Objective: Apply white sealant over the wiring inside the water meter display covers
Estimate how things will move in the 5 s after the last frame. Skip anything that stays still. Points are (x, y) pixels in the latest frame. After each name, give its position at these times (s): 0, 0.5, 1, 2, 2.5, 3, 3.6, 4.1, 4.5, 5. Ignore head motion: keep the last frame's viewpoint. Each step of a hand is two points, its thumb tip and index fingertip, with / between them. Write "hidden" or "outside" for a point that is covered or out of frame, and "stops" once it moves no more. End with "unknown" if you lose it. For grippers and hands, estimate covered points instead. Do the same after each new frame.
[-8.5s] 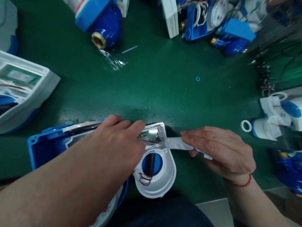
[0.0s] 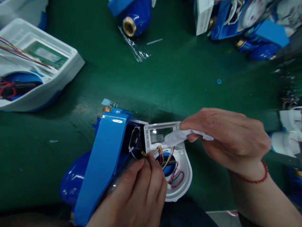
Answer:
white sealant tube: (183, 136) (186, 135) (189, 137) (194, 143) (219, 149) (248, 154) (252, 139) (271, 139) outside outside
blue water meter with wired white cover: hidden (122, 158) (122, 158) (121, 159) (122, 168) (114, 156) outside outside stops
blue water meter with wired white cover: (132, 9) (132, 9) (132, 9) (132, 9) (132, 9) (132, 9) (132, 9) outside (137, 8) (131, 132)
right hand: (190, 132)/(185, 136) (191, 131)/(183, 133) (201, 134)/(189, 137) (208, 142)/(193, 143) (237, 150)/(220, 152) (279, 164)/(248, 141) (246, 144)/(248, 140) (249, 144)/(260, 140) (276, 167)/(285, 157) outside

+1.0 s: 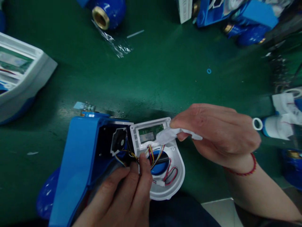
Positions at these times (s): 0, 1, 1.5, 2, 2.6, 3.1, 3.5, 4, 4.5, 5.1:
white sealant tube: (174, 134) (179, 140) (201, 145) (238, 144) (243, 128) (261, 127) (298, 148) outside (216, 177) (238, 173)
blue water meter with wired white cover: (106, 164) (105, 165) (107, 174) (98, 163) outside outside stops
blue water meter with wired white cover: (105, 8) (105, 8) (105, 8) (105, 8) (105, 8) outside outside (124, 132) (125, 124) (124, 136)
left hand: (146, 190)/(152, 164) (144, 196)/(151, 166) (150, 198)/(158, 178) (135, 184)/(133, 187) outside outside outside (72, 172)/(113, 154) (103, 161)/(115, 134) (144, 197)/(151, 180)
right hand: (185, 130)/(173, 134) (192, 138)/(179, 140) (219, 145)/(203, 147) (268, 152)/(239, 131) (237, 134)/(239, 130) (239, 134)/(250, 128) (267, 154)/(275, 143) outside (223, 185)/(217, 170) (244, 177)/(235, 167)

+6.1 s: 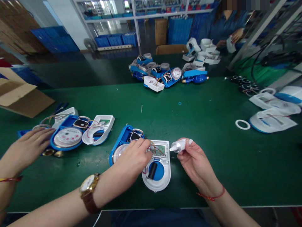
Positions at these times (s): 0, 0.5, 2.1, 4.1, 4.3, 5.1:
white sealant tube: (180, 146) (165, 151) (157, 150) (170, 149) (169, 148) (168, 145)
blue water meter with wired white cover: (139, 153) (139, 153) (135, 148) hidden hidden (135, 147)
left hand: (145, 156)/(151, 161) (147, 148)/(152, 152) (147, 153)/(148, 156) unknown
right hand: (184, 141)/(182, 142) (173, 151)/(166, 148) (164, 151)/(156, 148) (176, 149)/(173, 148) unknown

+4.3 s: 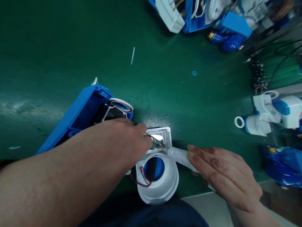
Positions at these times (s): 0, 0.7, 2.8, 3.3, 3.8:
white sealant tube: (184, 157) (185, 153) (193, 135) (185, 134) (182, 135)

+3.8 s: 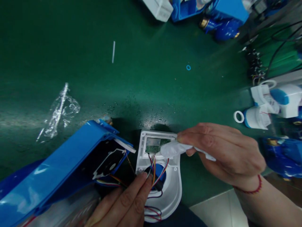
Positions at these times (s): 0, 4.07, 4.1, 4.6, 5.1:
white sealant tube: (179, 149) (191, 150) (193, 150) (201, 163) (239, 142)
blue water meter with wired white cover: (99, 173) (98, 172) (98, 172) (91, 188) (98, 194)
right hand: (195, 144)/(179, 145) (207, 141)/(192, 150) (208, 141)/(193, 150) (220, 163)/(199, 161) (244, 141)/(237, 138)

